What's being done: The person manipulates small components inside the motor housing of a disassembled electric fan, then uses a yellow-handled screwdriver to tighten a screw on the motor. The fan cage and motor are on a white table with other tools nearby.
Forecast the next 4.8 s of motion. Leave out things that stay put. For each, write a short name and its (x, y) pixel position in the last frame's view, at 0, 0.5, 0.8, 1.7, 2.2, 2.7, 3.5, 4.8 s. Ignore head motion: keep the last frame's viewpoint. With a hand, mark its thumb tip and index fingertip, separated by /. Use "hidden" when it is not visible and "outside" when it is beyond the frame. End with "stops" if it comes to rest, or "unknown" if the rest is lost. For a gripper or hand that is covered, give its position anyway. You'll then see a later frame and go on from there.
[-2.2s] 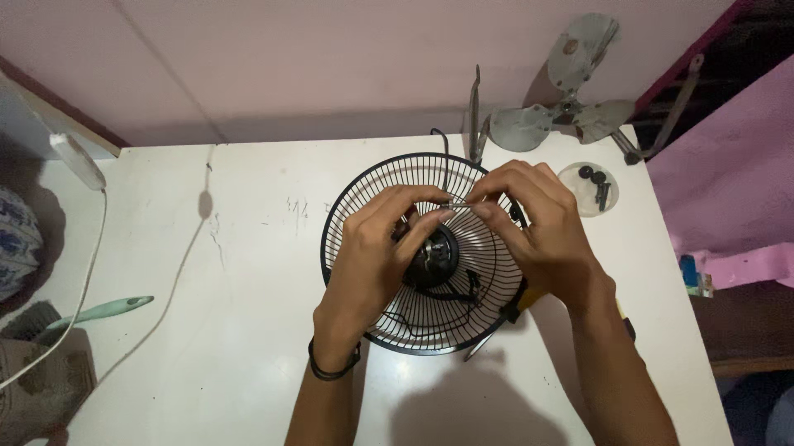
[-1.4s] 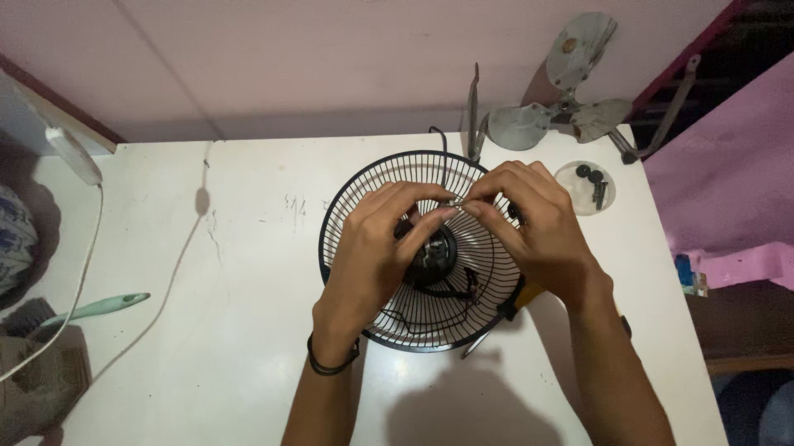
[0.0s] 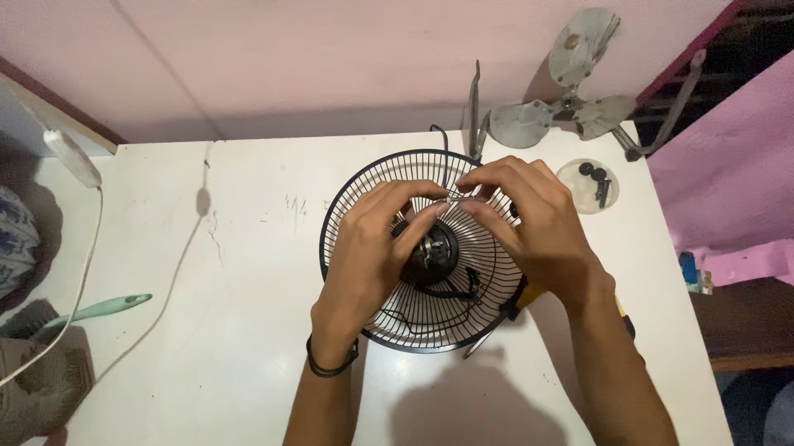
long metal bolt with nut: (459, 198) (457, 195) (457, 192) (453, 191) (459, 196) (475, 217) (488, 224) (491, 225)
left hand: (442, 213)/(437, 192) (439, 212)/(431, 189) (432, 209)/(430, 186) (432, 205)/(427, 185) (438, 208)/(435, 189) (451, 227)/(451, 205) (464, 234)/(465, 208) (465, 235)/(464, 206)
right hand: (463, 211)/(469, 185) (467, 206)/(472, 188) (479, 198)/(487, 189) (467, 207)/(484, 186) (491, 232)/(519, 219) (609, 210)/(564, 226) (585, 205)/(549, 227) (562, 208)/(539, 225)

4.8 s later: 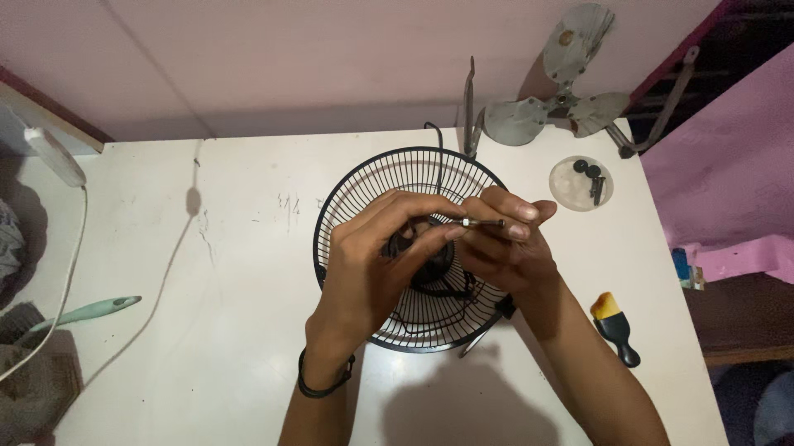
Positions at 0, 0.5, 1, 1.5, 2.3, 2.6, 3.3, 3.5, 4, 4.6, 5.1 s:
long metal bolt with nut: (483, 223) (472, 214) (468, 200) (461, 203) (457, 199) (458, 202) (455, 208) (462, 212) (450, 209) (543, 213) (644, 197)
left hand: (456, 234)/(454, 205) (448, 227)/(446, 201) (444, 218)/(442, 193) (442, 221)/(440, 195) (438, 217)/(437, 194) (440, 221)/(439, 198) (447, 237)/(442, 205) (443, 241)/(449, 212) (445, 244)/(439, 201) (533, 242)/(536, 202) (624, 219)/(634, 186)
right hand: (554, 205)/(532, 222) (528, 194)/(486, 193) (476, 212)/(483, 195) (465, 220)/(471, 189) (465, 211)/(468, 194) (465, 210)/(468, 197) (467, 211)/(467, 196) (467, 217)/(463, 202) (463, 230)/(455, 202) (544, 233)/(547, 208) (632, 227)/(637, 201)

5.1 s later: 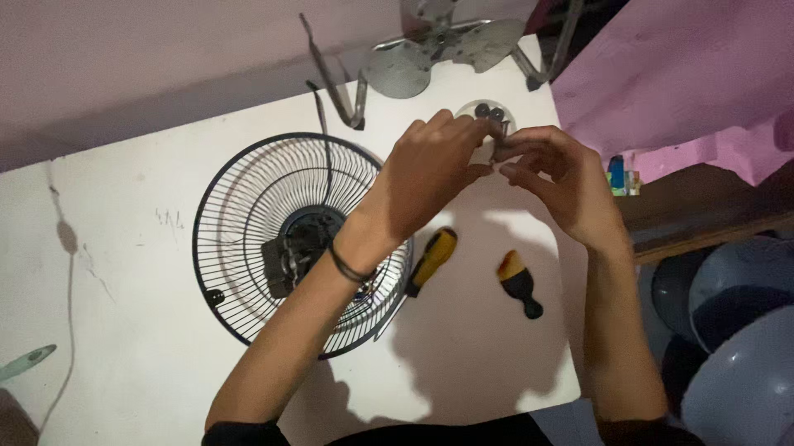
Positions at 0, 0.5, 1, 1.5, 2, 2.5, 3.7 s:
long metal bolt with nut: (498, 147) (500, 123) (493, 118) (500, 124) (496, 122) (495, 123) (469, 145)
left hand: (491, 172)/(495, 132) (477, 133)/(478, 104) (480, 133)/(483, 104) (481, 144)/(476, 114) (488, 147)/(476, 121) (485, 146)/(476, 115) (411, 232)/(413, 217)
right hand: (507, 175)/(508, 144) (501, 148)/(517, 115) (496, 150)/(506, 123) (498, 149)/(509, 125) (497, 148)/(504, 129) (497, 149)/(505, 128) (430, 229)/(430, 215)

